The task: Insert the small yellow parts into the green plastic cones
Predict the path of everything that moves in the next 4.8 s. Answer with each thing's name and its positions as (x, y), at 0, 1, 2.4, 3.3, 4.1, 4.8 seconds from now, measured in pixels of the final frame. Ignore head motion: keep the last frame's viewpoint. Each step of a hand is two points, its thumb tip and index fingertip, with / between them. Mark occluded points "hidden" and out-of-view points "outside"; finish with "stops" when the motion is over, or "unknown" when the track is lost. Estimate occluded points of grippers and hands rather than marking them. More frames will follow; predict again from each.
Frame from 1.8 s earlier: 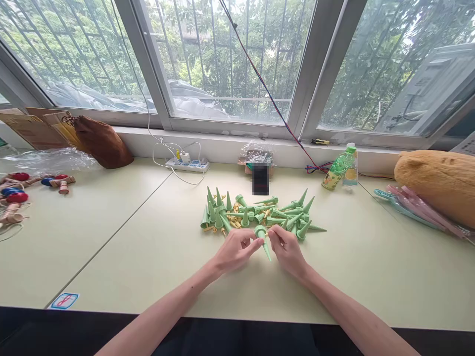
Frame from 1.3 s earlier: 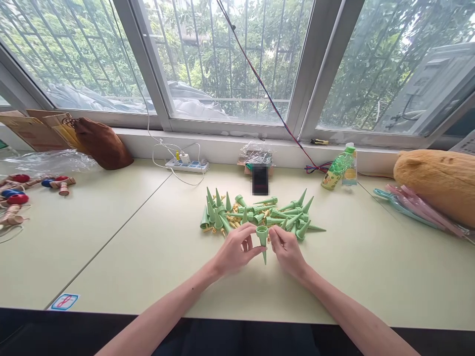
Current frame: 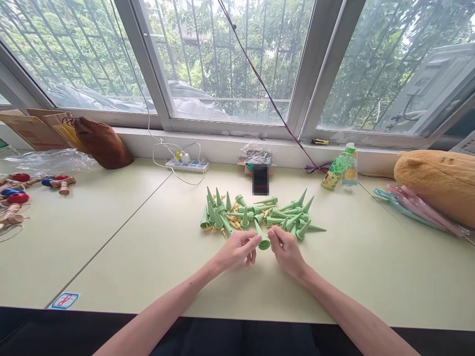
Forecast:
green plastic cone: (262, 237) (264, 230) (264, 238) (261, 233) (260, 246) (257, 248)
small yellow connector: hidden (271, 231) hidden (267, 230) (264, 236) (262, 236)
left hand: (261, 238)/(258, 253) (259, 233)/(259, 229) (257, 242)/(266, 233) (261, 235)/(261, 226) (260, 229)/(259, 239) (258, 228)/(251, 241)

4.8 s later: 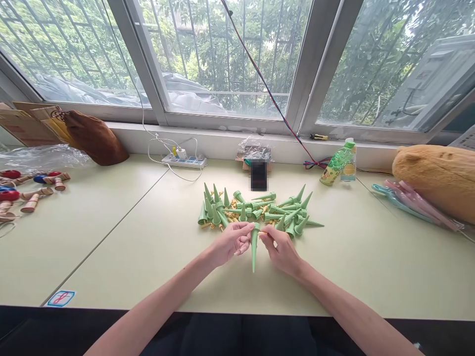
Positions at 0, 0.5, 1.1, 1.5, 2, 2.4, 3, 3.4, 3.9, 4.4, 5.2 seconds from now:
green plastic cone: (255, 244) (256, 240) (257, 233) (257, 228) (259, 239) (257, 244) (248, 240) stops
small yellow connector: (260, 232) (261, 230) (263, 227) (264, 227) (263, 229) (262, 235) (261, 236) (259, 240) stops
left hand: (255, 224)/(249, 237) (256, 223)/(254, 231) (259, 231)/(258, 225) (259, 235)/(258, 227) (259, 229)/(257, 229) (257, 224)/(256, 233) (258, 226)/(259, 241) (259, 229)/(261, 245) stops
right hand: (262, 234)/(264, 244) (265, 229)/(268, 241) (265, 228)/(268, 241) (267, 228)/(270, 241) (265, 230)/(268, 242) (265, 232)/(270, 245) (263, 238)/(260, 236) (261, 241)/(259, 243) stops

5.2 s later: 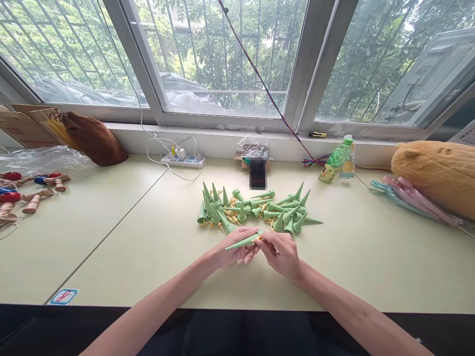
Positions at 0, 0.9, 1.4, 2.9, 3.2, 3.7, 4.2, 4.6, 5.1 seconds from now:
green plastic cone: (245, 241) (251, 233) (248, 246) (249, 241) stops
small yellow valve pin: hidden (270, 218) (270, 231) (261, 226) (258, 227) stops
left hand: (259, 229)/(259, 245) (258, 231)/(257, 227) (251, 227)/(255, 228) (254, 229)/(257, 229) (255, 229)/(257, 229) (256, 228)/(257, 230) (254, 228)/(258, 228) (255, 230)/(258, 226) (259, 233)/(259, 224)
right hand: (260, 241)/(258, 247) (269, 222)/(267, 218) (270, 229)/(262, 223) (266, 228)/(258, 227) (262, 229)/(256, 229) (261, 230)/(257, 229) (260, 230)/(259, 228) stops

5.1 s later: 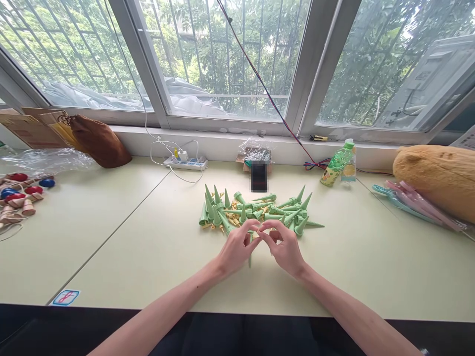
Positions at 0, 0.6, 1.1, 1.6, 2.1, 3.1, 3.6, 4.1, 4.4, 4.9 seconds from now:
green plastic cone: (249, 244) (249, 246) (250, 246) (249, 244) (250, 245) (252, 239) (253, 239) (253, 233) stops
left hand: (261, 236)/(261, 227) (257, 228)/(256, 229) (259, 229)/(257, 235) (255, 229)/(256, 226) (253, 232)/(258, 229) (251, 224)/(254, 223) (252, 225)/(255, 223) (256, 232)/(257, 222) (259, 237)/(258, 220) (258, 236)/(258, 220)

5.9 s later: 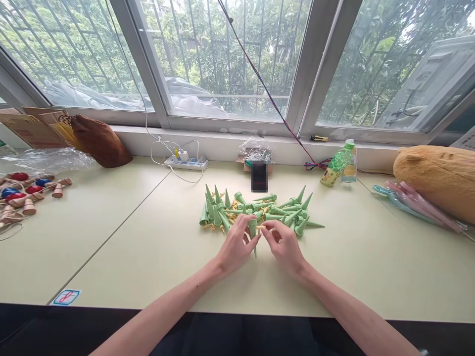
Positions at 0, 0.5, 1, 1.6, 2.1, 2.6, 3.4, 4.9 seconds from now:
right hand: (263, 229)/(261, 230) (264, 227)/(263, 235) (264, 227)/(263, 232) (263, 228)/(266, 239) (262, 230)/(260, 231) (263, 227)/(270, 242) (262, 230)/(262, 237) (264, 228)/(266, 240)

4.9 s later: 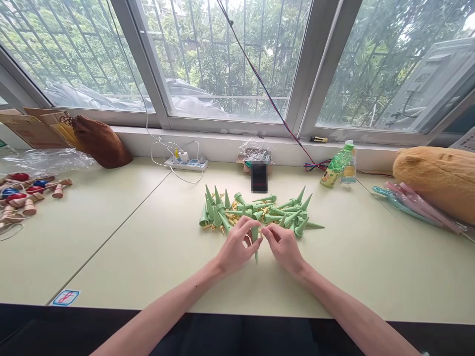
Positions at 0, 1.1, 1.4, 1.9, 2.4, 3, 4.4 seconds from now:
right hand: (263, 229)/(266, 241) (263, 228)/(267, 240) (262, 231)/(262, 234) stops

